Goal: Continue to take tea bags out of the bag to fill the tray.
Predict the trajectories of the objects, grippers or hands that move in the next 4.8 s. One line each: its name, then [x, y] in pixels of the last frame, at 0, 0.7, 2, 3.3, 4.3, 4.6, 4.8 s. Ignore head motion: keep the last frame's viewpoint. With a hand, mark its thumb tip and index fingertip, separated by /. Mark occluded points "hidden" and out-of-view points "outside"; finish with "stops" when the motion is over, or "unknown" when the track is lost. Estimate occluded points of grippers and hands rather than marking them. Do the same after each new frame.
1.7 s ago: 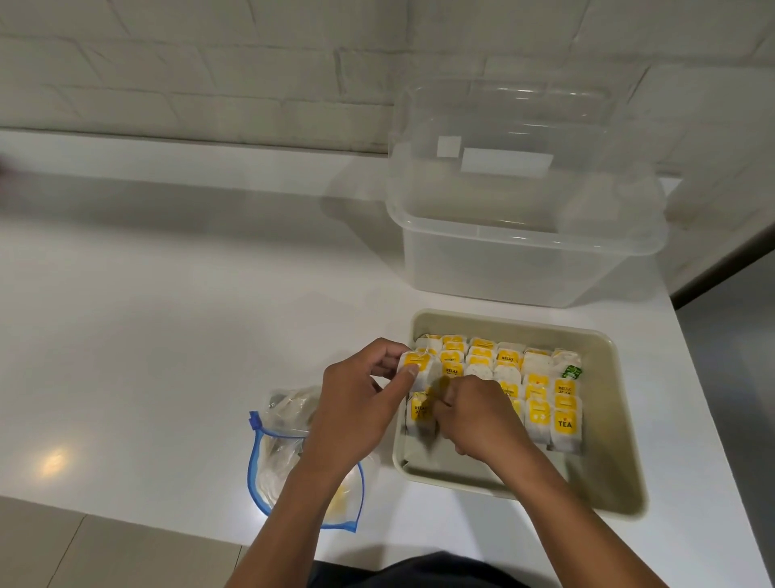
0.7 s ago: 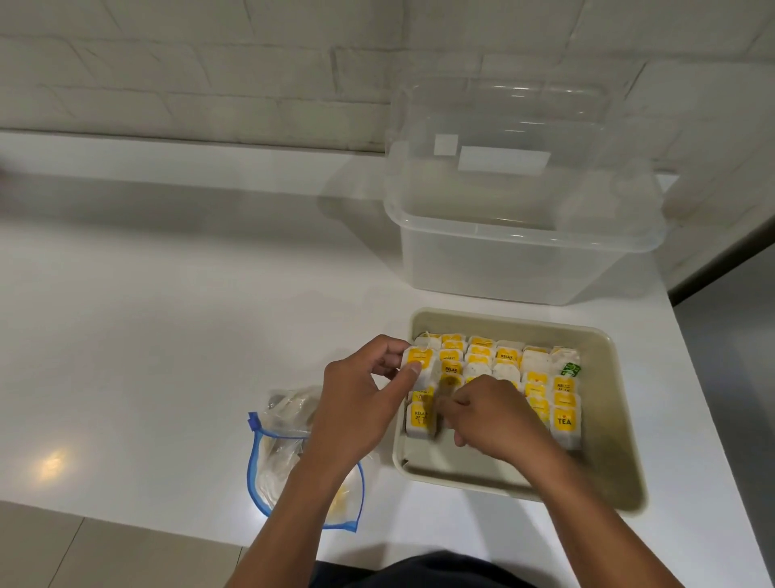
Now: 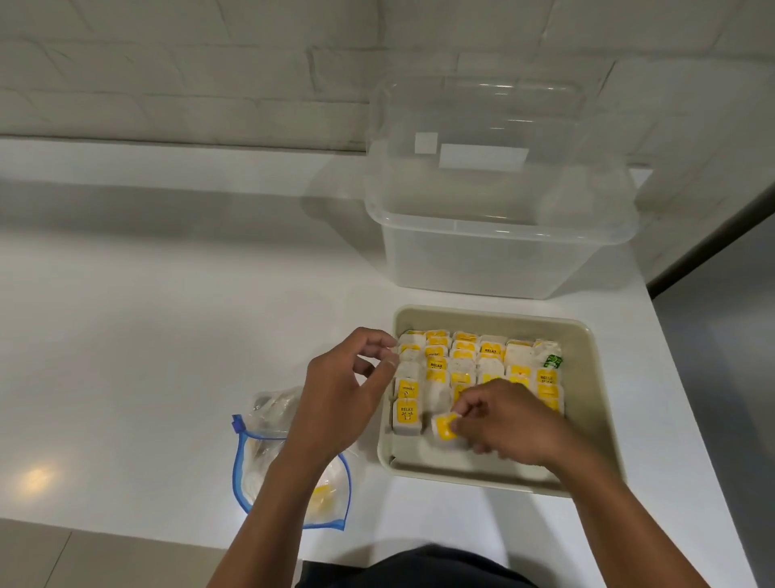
clear zip bag with blue seal: [272, 458] [272, 458] [272, 458] [290, 447] [263, 443] stops
tea bag with yellow tag: [447, 429] [437, 419] stops
left hand: [395, 358]/[397, 345] [394, 365]/[401, 355] [394, 367]/[402, 357] [274, 492]/[287, 459] [240, 485]/[250, 461] [225, 467]/[236, 449] [222, 476]/[222, 484]
right hand: [449, 424]/[455, 429] [444, 411]/[450, 416] [436, 409]/[462, 421] [298, 482]/[303, 435] [287, 456]/[290, 467] [255, 495]/[249, 507] [264, 503]/[249, 511]

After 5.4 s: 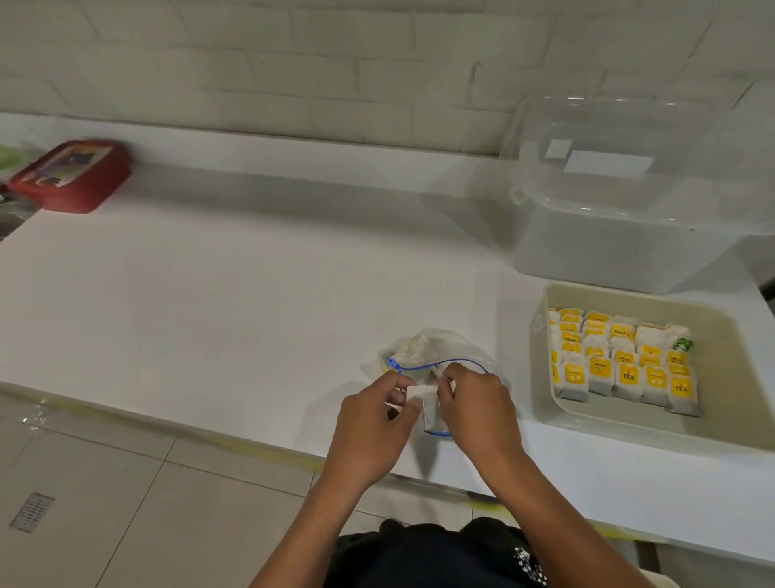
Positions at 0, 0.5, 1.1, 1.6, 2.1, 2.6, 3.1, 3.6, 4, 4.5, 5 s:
tea bag with yellow tag: hidden [479, 379] [568, 338] [655, 351] [670, 344] [687, 340] [657, 350] [654, 348] [635, 350] [613, 401] [604, 389]
plain white tea bag: [420, 393] [441, 381] [559, 336] [649, 359] [658, 350] [641, 341] [650, 351] [647, 352] [599, 344] [597, 347] [596, 353]
left hand: [418, 399]/[419, 392] [424, 380]/[442, 377] [570, 339]/[573, 344] [637, 350]/[651, 356] [651, 336]/[662, 346] [629, 332]/[639, 340] [646, 349]/[657, 350] [650, 343]/[651, 348] [587, 342]/[602, 343] [594, 344]/[600, 337] [588, 347]/[605, 344]
right hand: [451, 373]/[449, 384] [500, 377]/[496, 391] [589, 365]/[579, 354] [679, 349]/[673, 343] [681, 348]/[652, 329] [693, 341]/[688, 343] [662, 351]/[662, 337] [660, 337]/[662, 335] [658, 343]/[664, 351] [615, 383]/[613, 391] [602, 362]/[608, 368]

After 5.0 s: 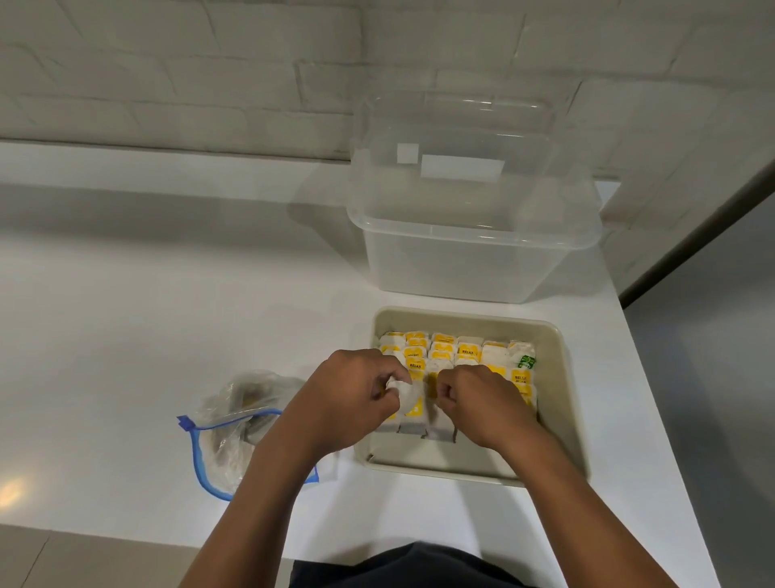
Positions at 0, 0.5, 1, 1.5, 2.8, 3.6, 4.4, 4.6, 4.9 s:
tea bag with yellow tag: [441, 421] [441, 419] [447, 432] [450, 434] hidden [441, 416] stops
plain white tea bag: [404, 394] [404, 392] [405, 393] [405, 393] [429, 414] [470, 423] stops
tea bag with yellow tag: hidden hidden hidden hidden hidden [421, 395] [445, 401] [463, 411] [496, 422]
left hand: [396, 388]/[414, 383] [399, 387]/[413, 383] [400, 386]/[413, 383] [400, 388]/[411, 384] [436, 398]/[426, 394] [420, 394]/[426, 384] [445, 388]/[450, 373] [473, 393]/[466, 369] [483, 417]/[488, 405]
right hand: [438, 392]/[443, 398] [448, 395]/[450, 403] [465, 425]/[445, 433] [453, 418]/[444, 422] [431, 406]/[433, 402] [476, 415]/[482, 421] [466, 393]/[456, 378] [463, 401]/[466, 400] [501, 417]/[508, 421]

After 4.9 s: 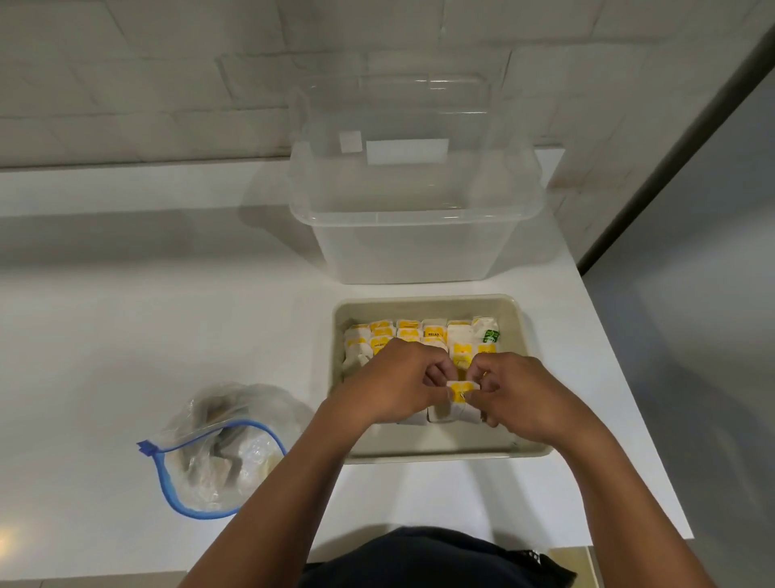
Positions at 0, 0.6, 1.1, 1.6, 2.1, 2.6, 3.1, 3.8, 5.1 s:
clear zip bag with blue seal: [226, 450] [226, 450] [226, 450] [226, 450] [226, 450] [226, 450] [228, 429] [222, 424] [200, 431]
tea bag with yellow tag: [463, 399] [472, 418] [467, 398] stops
left hand: [450, 396]/[454, 383] [423, 369]/[438, 368] [411, 384]/[420, 379] [409, 384]/[419, 377] [384, 367]/[391, 354] [264, 423]/[271, 408] [200, 466]/[212, 423] [208, 479]/[226, 440] [198, 454]/[150, 410]
right hand: [468, 393]/[474, 396] [479, 405]/[468, 404] [485, 385]/[476, 381] [482, 381]/[479, 355] [412, 359]/[405, 370] [283, 415]/[276, 420] [245, 460]/[244, 425] [238, 446]/[235, 450] [222, 446]/[217, 451]

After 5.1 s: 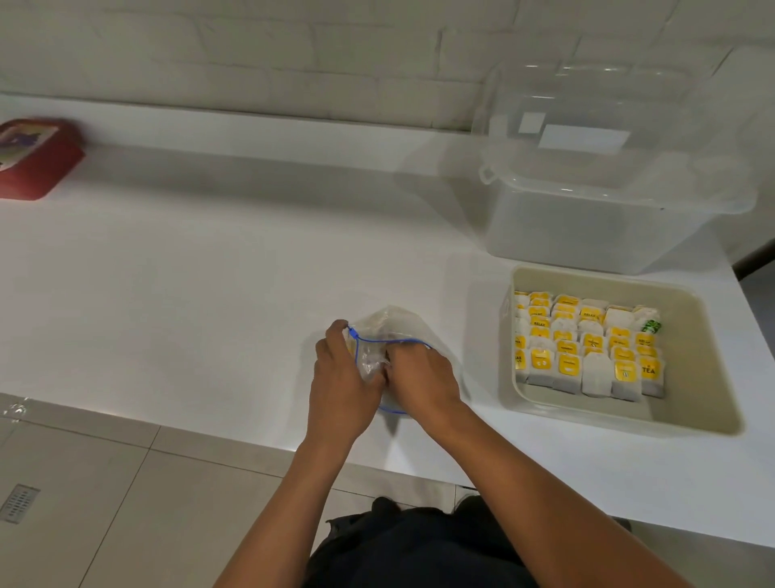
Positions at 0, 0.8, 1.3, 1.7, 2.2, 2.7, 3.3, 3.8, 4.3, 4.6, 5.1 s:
plain white tea bag: hidden [405, 367] [407, 358] [411, 371] [423, 379] [442, 343] [622, 357] [653, 383] [670, 396] stops
plain white tea bag: hidden [383, 357] [383, 373] [379, 383] [382, 351] [409, 330] [581, 341] [622, 359] [622, 357] [617, 353] [607, 351]
left hand: [383, 370]/[349, 325] [387, 353]/[380, 322] [375, 368]/[390, 353] [393, 358]/[400, 347] [379, 355]/[388, 347] [398, 327]/[413, 321] [573, 330]/[577, 328] [618, 344]/[617, 350] [611, 345]/[618, 346] [606, 341]/[612, 344] [596, 339]/[602, 341]
right hand: [399, 370]/[397, 372] [406, 366]/[406, 374] [409, 363]/[402, 365] [410, 376]/[399, 365] [420, 358]/[420, 347] [466, 361]/[440, 335] [623, 351]/[633, 355] [668, 373]/[663, 376] [683, 388]/[686, 395] [686, 361]/[663, 360] [680, 354]/[658, 347]

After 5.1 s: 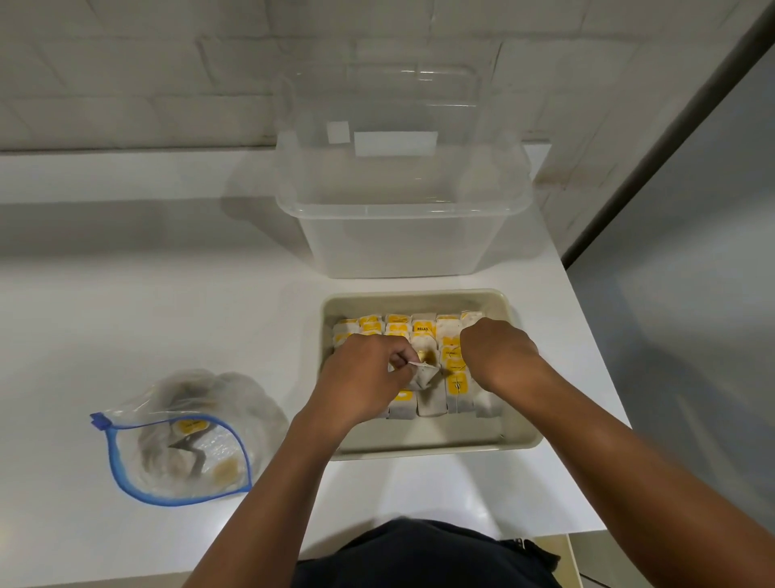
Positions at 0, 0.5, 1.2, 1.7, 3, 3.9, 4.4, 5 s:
plain white tea bag: [487, 404] [485, 395] [483, 383] hidden [481, 397] [481, 397] [481, 397] hidden
plain white tea bag: [423, 375] [417, 374] [416, 373] [419, 372] [344, 425] [343, 410] stops
plain white tea bag: hidden hidden hidden hidden hidden hidden [376, 437] [355, 363]
left hand: [411, 364]/[418, 364] [407, 362]/[411, 365] [406, 362]/[410, 365] [408, 362]/[413, 364] [309, 367]/[324, 349] [319, 358]/[331, 345] [300, 359]/[331, 332] [366, 365]/[344, 287]
right hand: [492, 361]/[479, 354] [493, 420]/[487, 432] [491, 412]/[480, 405] [481, 416]/[479, 412] [354, 406]/[347, 416] [360, 383]/[357, 384] [361, 415]/[356, 425] [372, 355]/[366, 344]

